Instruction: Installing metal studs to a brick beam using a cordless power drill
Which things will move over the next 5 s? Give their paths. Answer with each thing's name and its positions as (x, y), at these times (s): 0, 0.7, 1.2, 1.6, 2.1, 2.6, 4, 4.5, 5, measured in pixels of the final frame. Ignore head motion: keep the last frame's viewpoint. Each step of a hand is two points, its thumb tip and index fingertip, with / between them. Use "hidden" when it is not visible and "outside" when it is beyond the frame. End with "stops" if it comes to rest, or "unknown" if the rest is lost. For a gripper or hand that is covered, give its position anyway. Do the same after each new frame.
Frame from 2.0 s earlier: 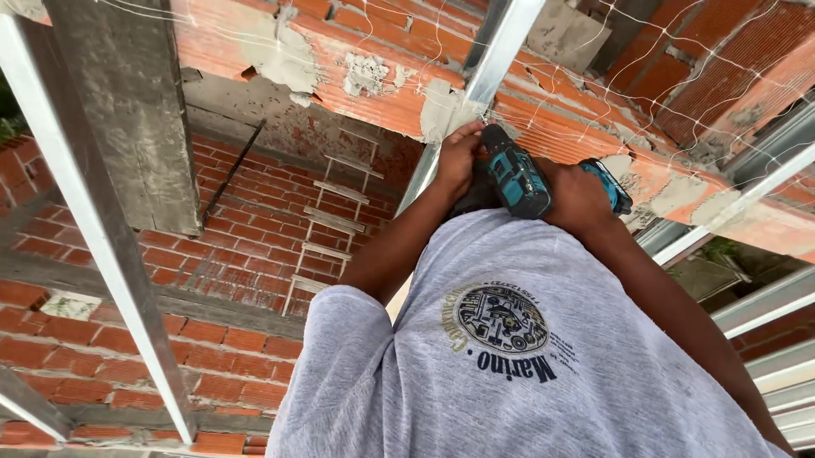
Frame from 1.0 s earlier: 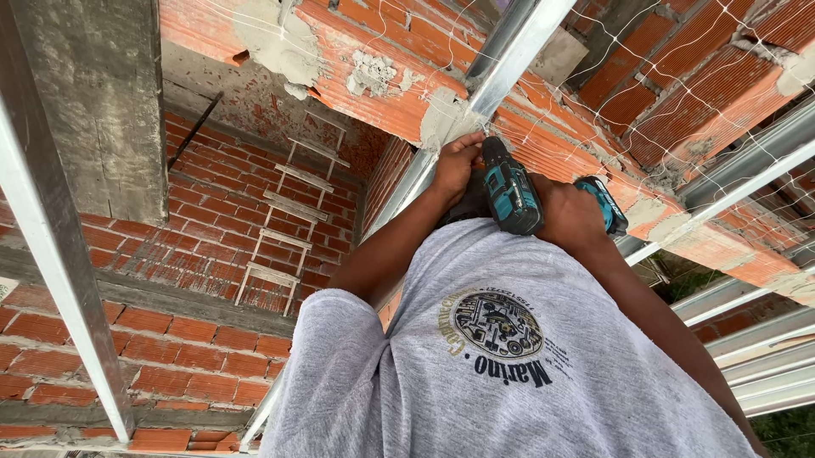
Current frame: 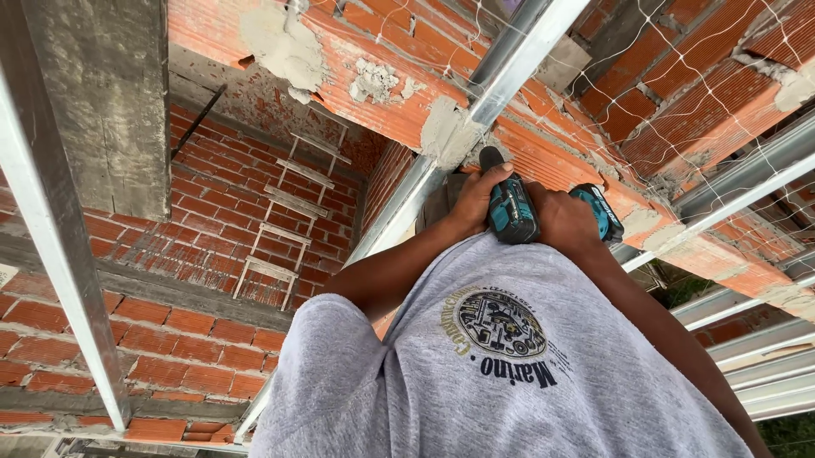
left hand: (513, 166)/(513, 173) (526, 165)/(524, 168) (501, 141)/(502, 144) (483, 140)/(495, 144) (484, 140)/(498, 143) (494, 158)/(491, 158) (515, 180)/(514, 181) stops
right hand: (531, 220)/(531, 200) (540, 214)/(541, 196) (534, 219)/(535, 198) (537, 220)/(536, 196) (539, 221)/(534, 196) (541, 213)/(532, 197) (546, 203)/(540, 202) stops

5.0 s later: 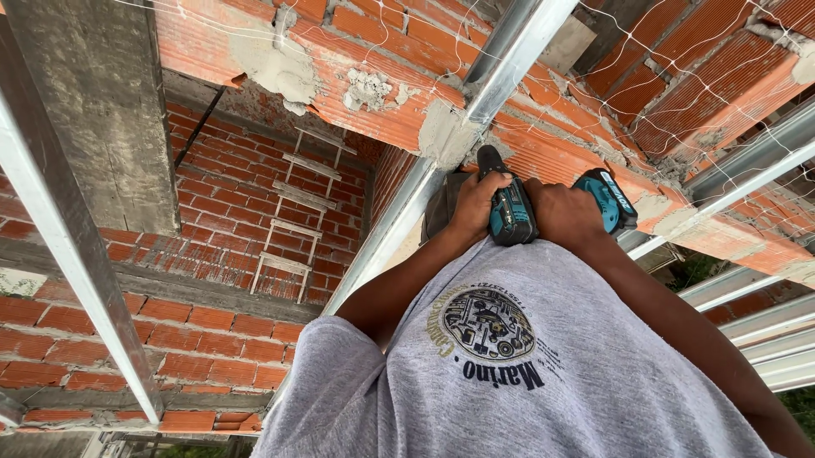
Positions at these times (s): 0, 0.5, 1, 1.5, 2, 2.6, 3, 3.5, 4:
teal and black cordless drill: (511, 206) (511, 205) (499, 185) (555, 216) (592, 230) (609, 278) (577, 272) (610, 261) (588, 254)
left hand: (512, 177)/(509, 179) (511, 176)/(508, 179) (506, 165)/(505, 167) (441, 147)/(440, 137) (463, 159)/(465, 160) (622, 268)/(638, 262) (603, 239)/(604, 235) (527, 196)/(533, 159) (512, 185)/(533, 180)
right hand: (545, 204)/(540, 205) (544, 201)/(539, 203) (535, 200)/(532, 190) (548, 217)/(553, 217) (570, 249)/(569, 245) (580, 253)/(578, 240) (579, 246)/(580, 228) (593, 246)/(593, 246) (585, 247)/(591, 262)

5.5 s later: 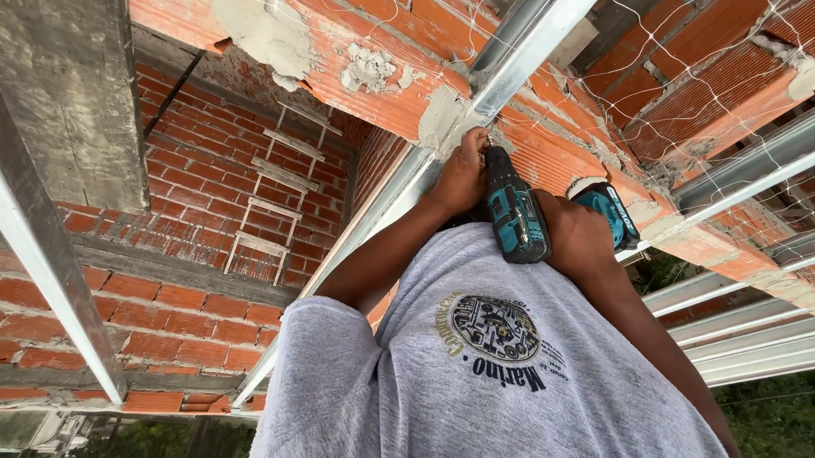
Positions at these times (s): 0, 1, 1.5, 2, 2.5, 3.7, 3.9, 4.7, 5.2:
left hand: (486, 169)/(485, 131) (476, 165)/(472, 142) (514, 176)/(503, 172) (517, 179)/(508, 174) (530, 178)/(520, 162) (529, 176)/(526, 156) (529, 177)/(526, 156) (529, 172)/(522, 154) (508, 160)/(500, 156)
right hand: (527, 226)/(535, 203) (524, 221)/(530, 197) (532, 216)/(530, 195) (537, 215)/(534, 197) (540, 216)/(537, 199) (546, 215)/(540, 201) (549, 212)/(543, 202) (550, 209)/(544, 202) (539, 216)/(538, 201)

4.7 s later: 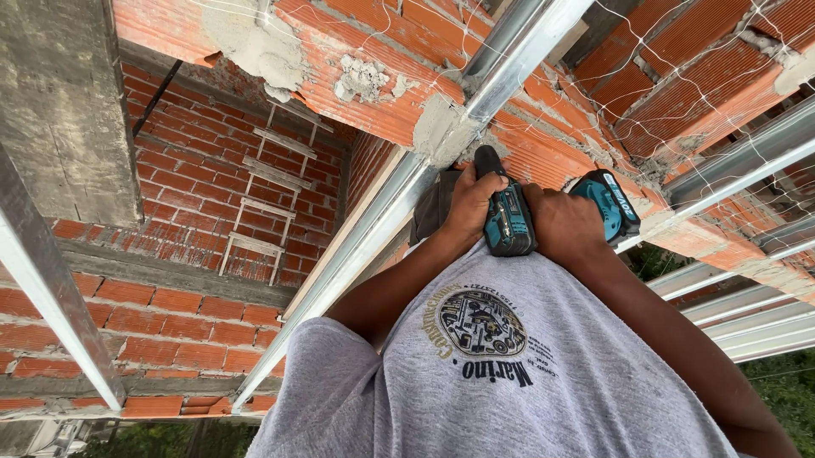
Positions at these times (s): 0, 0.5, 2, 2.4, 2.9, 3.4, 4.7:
left hand: (519, 181)/(512, 162) (498, 165)/(490, 160) (477, 137)/(478, 132) (476, 137)/(477, 133) (473, 135)/(476, 138) (478, 135)/(483, 140) (511, 191)/(506, 183)
right hand: (540, 214)/(534, 207) (529, 221)/(529, 205) (525, 231)/(530, 206) (528, 229)/(527, 202) (535, 218)/(523, 195) (535, 217)/(523, 193) (537, 219)/(529, 209)

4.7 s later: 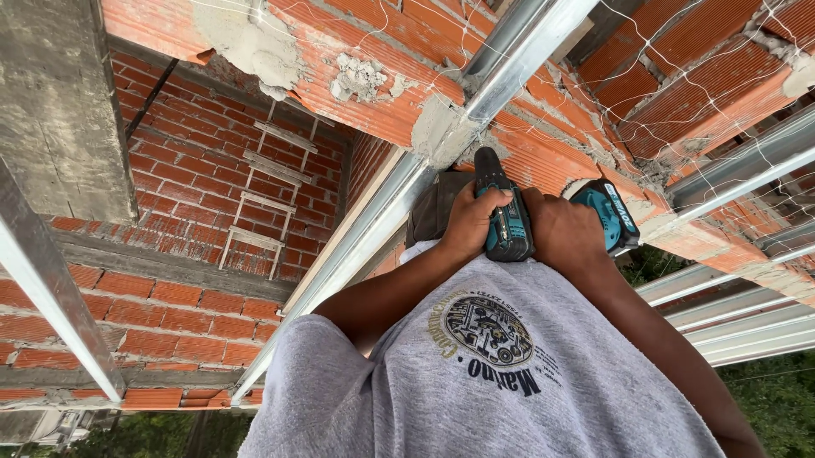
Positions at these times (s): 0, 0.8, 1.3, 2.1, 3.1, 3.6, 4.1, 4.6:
left hand: (513, 195)/(508, 186) (513, 196)/(506, 188) (508, 192)/(501, 187) (507, 193)/(503, 185) (511, 168)/(510, 171) (473, 174)/(479, 174) (485, 163)/(506, 165) (488, 152)/(508, 169)
right hand: (539, 224)/(531, 213) (538, 222)/(532, 213) (537, 218)/(532, 213) (538, 219)/(533, 208) (538, 217)/(531, 196) (537, 219)/(531, 207) (520, 222)/(527, 215) (513, 225)/(525, 193)

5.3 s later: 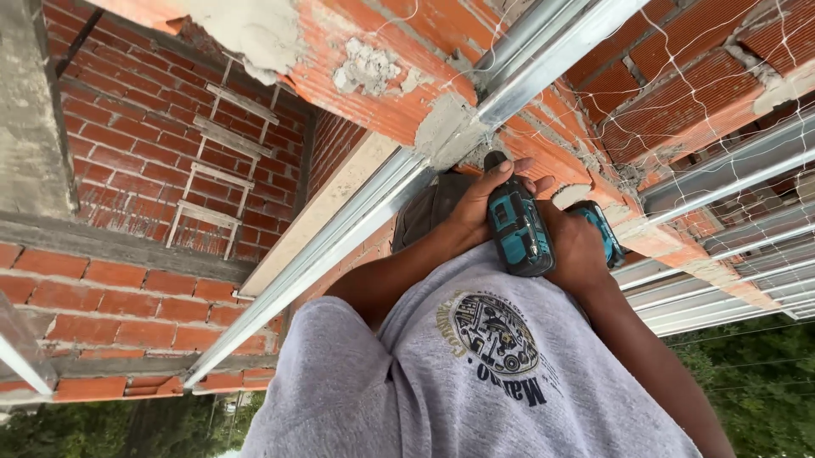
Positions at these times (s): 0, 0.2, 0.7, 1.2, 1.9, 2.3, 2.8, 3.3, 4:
teal and black cordless drill: (518, 223) (521, 226) (512, 223) (514, 229) (513, 226) (516, 222) (514, 219) (519, 220) (562, 263)
left hand: (510, 164)/(529, 162) (507, 177)/(537, 156) (504, 171)/(526, 176) (520, 175)/(516, 195) (510, 167)/(514, 186) (511, 164)/(511, 183) (506, 165)/(509, 181) (499, 145)/(486, 183) (462, 111)/(428, 109)
right hand: (524, 233)/(538, 225) (517, 232)/(533, 227) (515, 234)/(525, 217) (520, 247)/(531, 210) (521, 239)/(531, 214) (514, 230)/(528, 215) (509, 230)/(526, 214) (516, 236)/(533, 216) (554, 282)/(558, 276)

